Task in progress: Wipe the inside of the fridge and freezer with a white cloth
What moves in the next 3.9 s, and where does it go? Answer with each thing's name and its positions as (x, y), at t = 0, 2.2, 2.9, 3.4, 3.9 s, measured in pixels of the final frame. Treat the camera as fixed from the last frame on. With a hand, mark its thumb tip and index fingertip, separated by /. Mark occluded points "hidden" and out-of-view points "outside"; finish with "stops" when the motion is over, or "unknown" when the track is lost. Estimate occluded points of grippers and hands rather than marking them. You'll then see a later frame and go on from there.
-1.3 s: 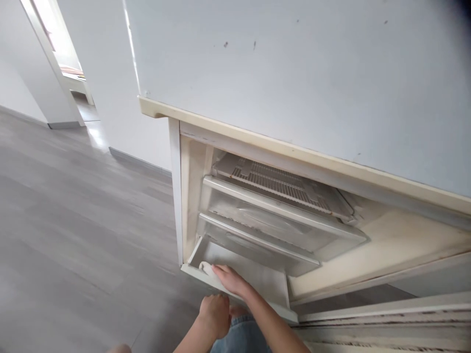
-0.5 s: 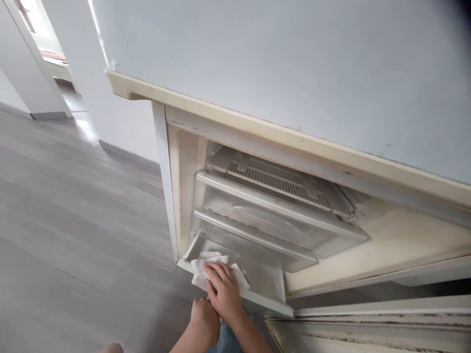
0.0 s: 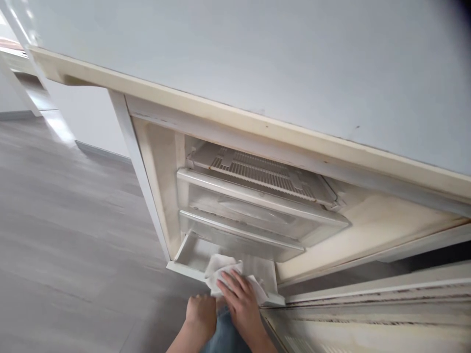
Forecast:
white cloth: (230, 276) (208, 262) (244, 272) (204, 262) (242, 273)
clear plastic freezer drawer: (225, 281) (227, 263) (229, 257) stops
left hand: (211, 319)/(214, 308) (209, 315)/(211, 306) (205, 316)/(208, 306) (207, 315)/(207, 305) (204, 310)/(205, 303)
right hand: (228, 294)/(218, 283) (210, 270)/(199, 265) (240, 278)/(227, 265) (204, 268)/(194, 264) (241, 280)/(229, 277)

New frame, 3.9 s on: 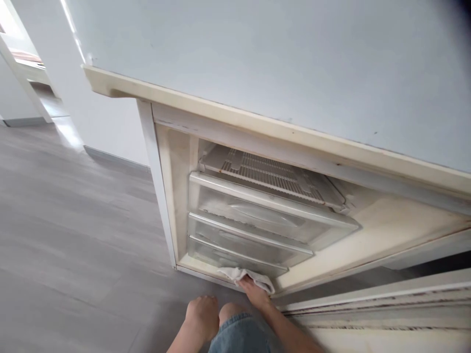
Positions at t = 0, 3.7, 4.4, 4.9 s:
white cloth: (248, 278) hidden (378, 232) (339, 252)
left hand: (213, 315)/(213, 308) (218, 317)/(218, 311) (225, 316)/(220, 309) (225, 314)/(223, 309)

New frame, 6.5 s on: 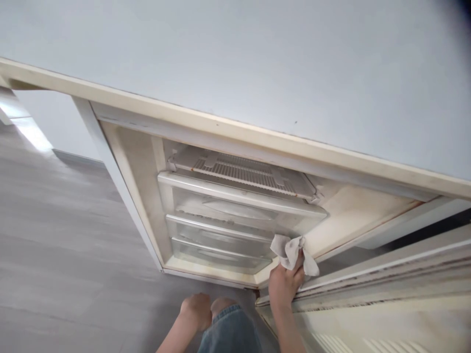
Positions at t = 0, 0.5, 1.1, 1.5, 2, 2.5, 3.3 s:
white cloth: (294, 253) (293, 253) (293, 255) (279, 264) (269, 269) (251, 280) (210, 280)
left hand: (208, 314)/(207, 307) (209, 315)/(207, 309) (206, 313)/(206, 307) (203, 315)/(206, 309) (204, 318)/(207, 314) (202, 321)/(206, 314) (194, 295)/(200, 274)
right hand: (283, 264)/(285, 247) (283, 264)/(285, 246) (283, 264)/(286, 249) (273, 277)/(273, 262) (267, 286)/(266, 273) (256, 292)/(250, 286) (207, 277)/(204, 276)

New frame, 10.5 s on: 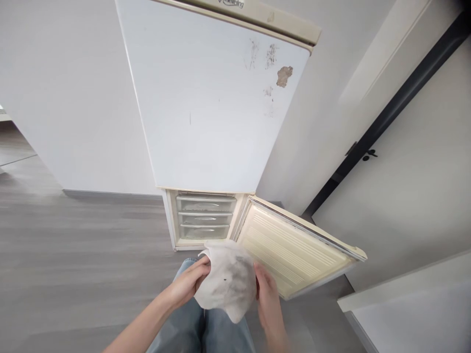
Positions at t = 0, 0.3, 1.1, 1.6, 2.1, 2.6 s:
white cloth: (227, 280) (227, 290) (234, 274) (234, 289) (241, 278) (210, 279)
left hand: (214, 270)/(222, 253) (210, 254)/(228, 260) (217, 257)/(232, 256) (225, 265)/(237, 265) (230, 285)/(237, 254) (215, 243)/(220, 241)
right hand: (255, 263)/(245, 262) (254, 265)/(246, 260) (261, 270)/(256, 260) (256, 270)/(253, 271) (256, 264)/(253, 263) (246, 257)/(235, 249)

